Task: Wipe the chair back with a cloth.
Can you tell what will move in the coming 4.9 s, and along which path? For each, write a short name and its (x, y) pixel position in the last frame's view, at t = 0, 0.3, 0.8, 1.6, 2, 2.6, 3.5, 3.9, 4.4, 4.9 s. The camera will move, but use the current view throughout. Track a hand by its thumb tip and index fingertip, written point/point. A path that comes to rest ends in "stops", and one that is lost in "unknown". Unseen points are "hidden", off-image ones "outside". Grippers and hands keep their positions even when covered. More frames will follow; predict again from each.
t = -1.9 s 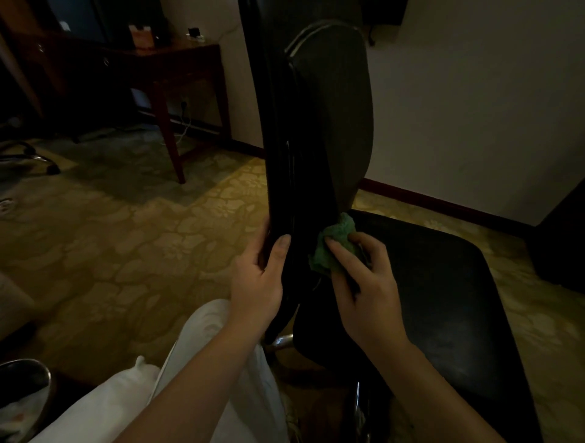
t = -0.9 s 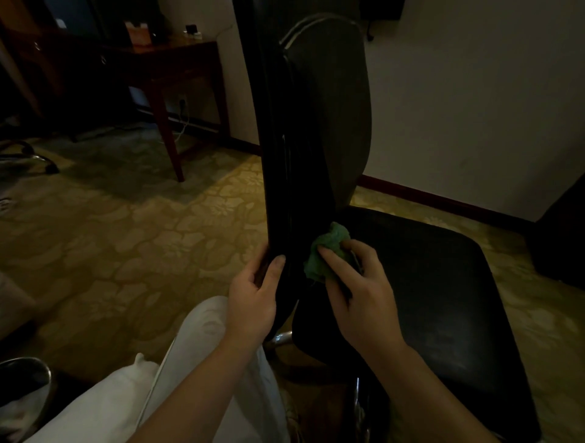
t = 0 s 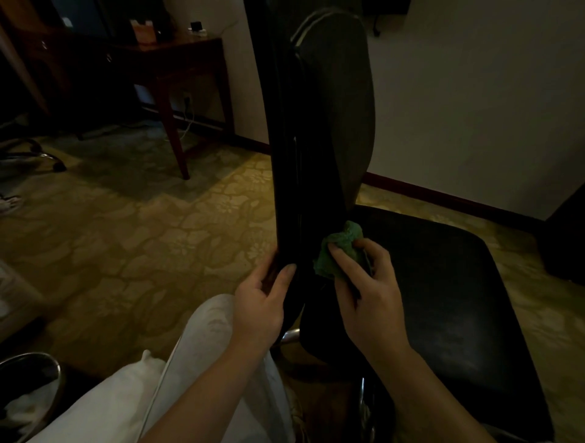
green cloth: (338, 248) (335, 282) (340, 255) (340, 280) (331, 301) (330, 305) (321, 311) (330, 312) (342, 224) (319, 132)
black leather swivel chair: (347, 210) (347, 211) (348, 212) (348, 212) (348, 212) (346, 212) (345, 213) (348, 213) (349, 198) (348, 200)
left hand: (288, 266)/(285, 244) (289, 266)/(284, 244) (291, 270)/(283, 245) (293, 283)/(283, 255) (294, 284)/(284, 257) (294, 292)/(288, 270) (293, 292)/(287, 271) (292, 289)/(291, 272) (290, 204)/(292, 180) (289, 93)/(306, 101)
right hand: (338, 276)/(334, 247) (335, 311)/(331, 282) (341, 283)/(338, 256) (340, 306)/(338, 280) (327, 329)/(325, 302) (326, 336)/(323, 308) (311, 335)/(310, 308) (328, 340)/(321, 314) (335, 260)/(333, 216) (311, 182)/(306, 128)

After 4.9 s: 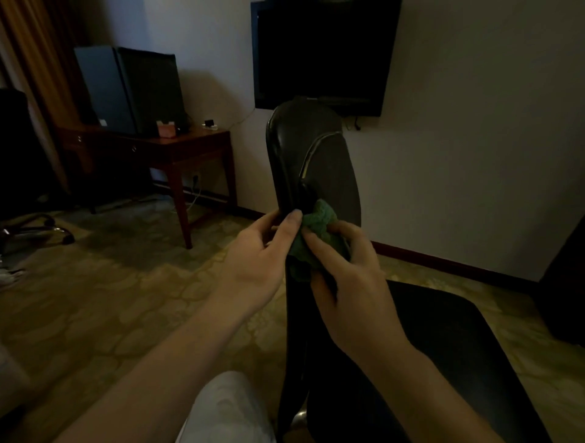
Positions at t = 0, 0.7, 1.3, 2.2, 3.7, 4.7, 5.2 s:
green cloth: (317, 234) (323, 255) (328, 250) (328, 266) (327, 282) (328, 302) (326, 284)
left hand: (295, 211)/(307, 211) (293, 225)/(298, 217) (294, 240)/(295, 227) (293, 264)/(291, 242) (290, 317)/(290, 296) (292, 292)/(291, 274) (293, 296)/(292, 278)
right hand: (312, 271)/(307, 231) (317, 292)/(310, 256) (330, 285)/(321, 253) (324, 303)/(316, 271) (322, 309)/(317, 286) (322, 335)/(317, 303) (331, 311)/(323, 280)

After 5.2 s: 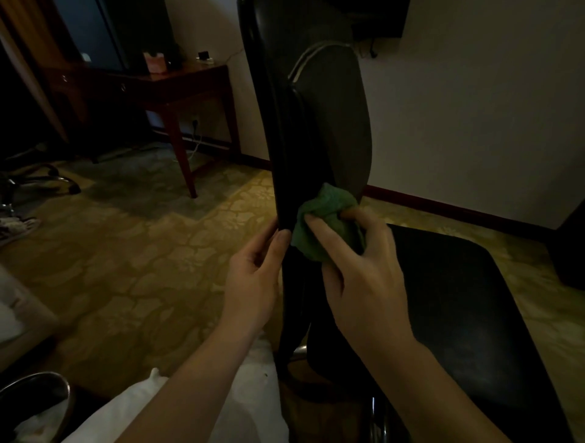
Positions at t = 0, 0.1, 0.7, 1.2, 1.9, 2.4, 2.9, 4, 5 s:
green cloth: (324, 220) (318, 221) (328, 222) (321, 281) (321, 285) (329, 237) (328, 298) (323, 259) (323, 306)
black leather swivel chair: (347, 227) (347, 226) (342, 229) (341, 229) (340, 232) stops
left hand: (286, 234)/(287, 216) (285, 234)/(286, 215) (285, 238)/(286, 216) (286, 237)/(287, 217) (286, 239)/(287, 217) (287, 264)/(289, 244) (289, 261)/(291, 246) (287, 279)/(290, 262) (286, 283)/(289, 262)
right hand: (329, 249)/(320, 215) (319, 246)/(313, 217) (333, 254)/(340, 206) (323, 314)/(316, 282) (323, 320)/(317, 287) (334, 265)/(330, 227) (334, 323)/(326, 293) (325, 284)/(319, 252) (322, 333)/(318, 302)

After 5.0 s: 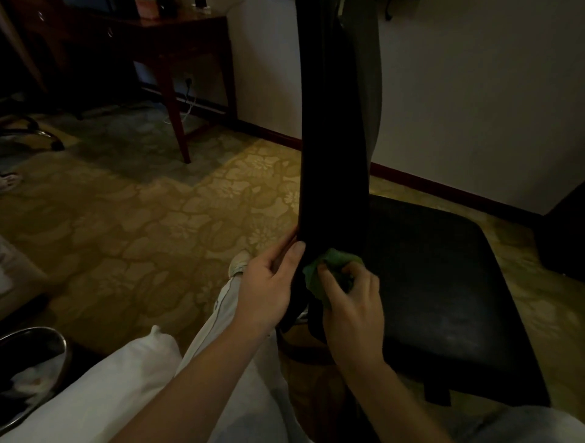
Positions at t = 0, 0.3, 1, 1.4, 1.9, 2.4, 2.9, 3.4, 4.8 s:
green cloth: (331, 271) (330, 273) (325, 284) (332, 240) (327, 289) (324, 286) (344, 269) (330, 314) (317, 290)
left hand: (300, 244)/(303, 224) (301, 246)/(303, 226) (300, 246)/(301, 227) (299, 249)/(301, 230) (299, 252)/(300, 233) (298, 261)/(299, 244) (298, 270)/(299, 254) (297, 272)/(298, 259) (291, 268)/(295, 258)
right hand: (328, 297)/(326, 267) (337, 298)/(332, 264) (327, 318)/(324, 281) (335, 266)/(333, 232) (325, 315)/(325, 282) (318, 318)/(319, 284) (337, 296)/(345, 257) (318, 341)/(320, 310) (311, 316)/(316, 283)

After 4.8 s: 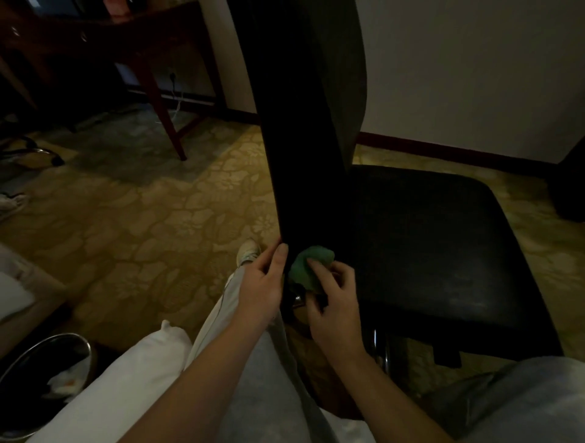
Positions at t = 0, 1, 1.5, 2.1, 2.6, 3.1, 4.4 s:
green cloth: (311, 267) (364, 150) outside outside outside outside outside
black leather swivel chair: (342, 175) (348, 157) (331, 32) outside (314, 0) (310, 5) (328, 29)
left hand: (281, 248)/(286, 238) (271, 112)/(267, 77) outside outside outside outside outside
right hand: (308, 293)/(309, 260) (374, 153)/(374, 106) outside outside outside outside outside

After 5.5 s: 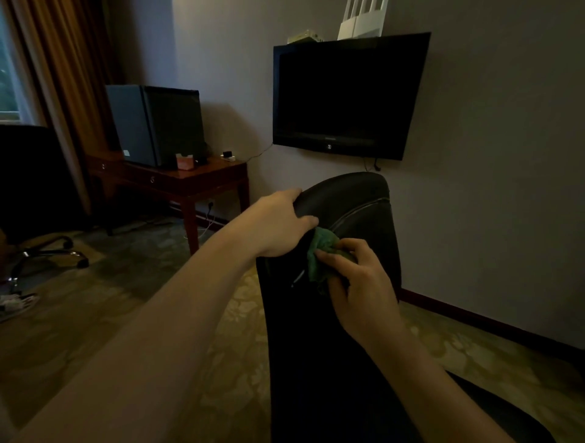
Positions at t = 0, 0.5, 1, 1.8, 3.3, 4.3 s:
green cloth: (323, 254) (326, 248) (340, 226) (340, 232) (347, 222) (354, 216)
black leather swivel chair: (347, 347) (351, 343) (350, 343) (350, 352) (351, 339) (351, 335)
left hand: (320, 211)/(305, 185) (322, 210)/(307, 188) (318, 211)/(305, 185) (316, 217)/(303, 191) (326, 202)/(301, 198) (328, 201)/(306, 195)
right hand: (324, 274)/(315, 249) (332, 267)/(324, 239) (342, 243)/(336, 222) (344, 257)/(336, 226) (350, 240)/(343, 218) (358, 235)/(356, 210)

